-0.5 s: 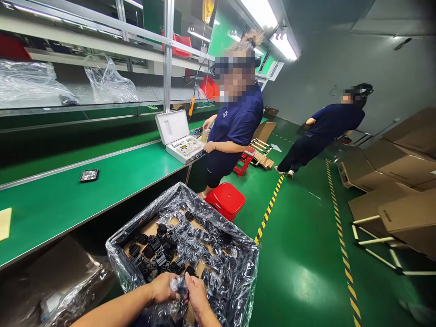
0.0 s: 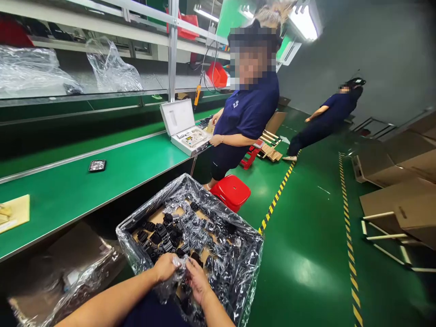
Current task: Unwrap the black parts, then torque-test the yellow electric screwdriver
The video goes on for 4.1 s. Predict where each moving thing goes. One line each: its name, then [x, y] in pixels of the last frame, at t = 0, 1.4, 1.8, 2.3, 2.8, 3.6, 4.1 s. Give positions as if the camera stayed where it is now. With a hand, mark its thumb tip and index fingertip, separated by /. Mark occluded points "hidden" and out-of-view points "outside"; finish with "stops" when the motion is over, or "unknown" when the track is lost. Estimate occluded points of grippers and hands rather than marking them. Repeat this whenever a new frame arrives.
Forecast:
small clear plastic bag: [176, 270] [180, 263] [176, 272] [172, 288] [173, 278] [176, 264] [171, 275]
black part in clear wrap: hidden hidden hidden hidden [196, 271] [182, 268] [182, 275]
left hand: [179, 264]/[176, 270] [181, 260]/[180, 252] [184, 257]/[181, 255] [174, 285]/[178, 265] unknown
right hand: [186, 260]/[183, 259] [188, 259]/[192, 261] [192, 252]/[189, 252] [185, 273]/[184, 270] [198, 260]/[197, 266] [183, 257]/[184, 259] [182, 252]/[185, 263]

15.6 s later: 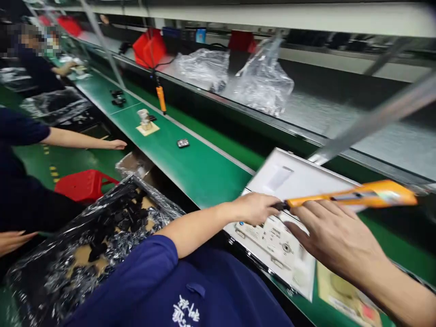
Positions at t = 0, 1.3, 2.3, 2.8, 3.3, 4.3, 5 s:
yellow electric screwdriver: [351, 197] [348, 213] outside [431, 228] [378, 200] [379, 201] [343, 202]
metal torque adapter bit: hidden hidden hidden hidden [290, 230] [299, 250] [285, 248]
left hand: [281, 214]/[281, 214] [203, 188]/[204, 190] [227, 187]/[224, 182] [327, 214]/[326, 219] [345, 214]/[326, 212] [343, 215]/[326, 213] [320, 212]/[309, 216]
right hand: [282, 215]/[292, 218] [338, 217]/[332, 211] [393, 258]/outside [374, 235]/[376, 233] [289, 226]/[298, 232] [293, 247]/[296, 247] [282, 249]/[278, 244]

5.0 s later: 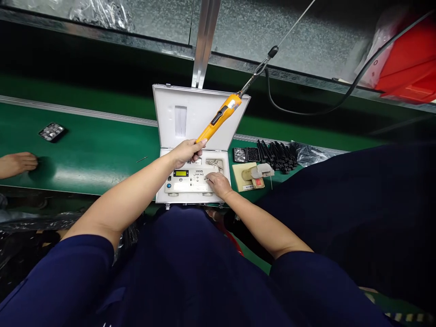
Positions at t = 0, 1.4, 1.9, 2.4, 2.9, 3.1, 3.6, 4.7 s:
yellow electric screwdriver: [218, 119] [215, 127] [221, 117] [214, 119] [213, 119] [218, 122] [229, 121] [229, 119]
metal torque adapter bit: [209, 179] [217, 162] [224, 165] [217, 169] [216, 169] [211, 165] [217, 164] [219, 172]
left hand: [207, 139]/[204, 148] [202, 140]/[202, 150] [208, 123]/[208, 140] [202, 124]/[203, 139] [201, 126]/[204, 139] [206, 131]/[210, 141] [222, 132]/[229, 140] [221, 134]/[227, 138]
right hand: [207, 182]/[204, 179] [217, 158]/[221, 159] [226, 167]/[226, 162] [220, 166]/[219, 166] [218, 166]/[216, 169] [215, 164]/[211, 167] [214, 162]/[213, 167] [219, 174]/[219, 172]

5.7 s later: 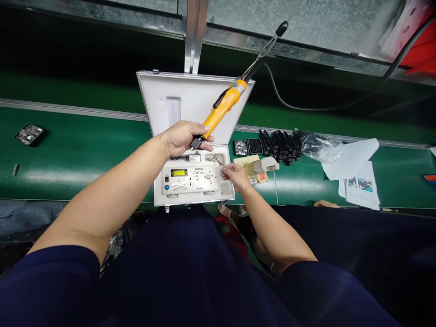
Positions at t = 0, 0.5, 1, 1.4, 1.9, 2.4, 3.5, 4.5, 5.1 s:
yellow electric screwdriver: [221, 111] [219, 104] [226, 104] [229, 105] [230, 106] [232, 102] [231, 101] [234, 95] [241, 94]
metal torque adapter bit: [223, 169] [214, 176] [212, 176] [214, 175] [225, 160] [216, 159] hidden hidden hidden
left hand: [210, 127]/[211, 127] [208, 125]/[207, 126] [216, 124]/[212, 127] [220, 125]/[216, 128] [221, 127]/[216, 129] [224, 123]/[218, 126] [223, 120]/[218, 122] [224, 112]/[221, 117] [238, 101]/[238, 109]
right hand: [220, 167]/[225, 167] [214, 177]/[215, 178] [211, 177]/[210, 175] [213, 179]/[213, 173] [228, 160]/[225, 161] [224, 162]/[221, 164] [222, 157]/[220, 160] stops

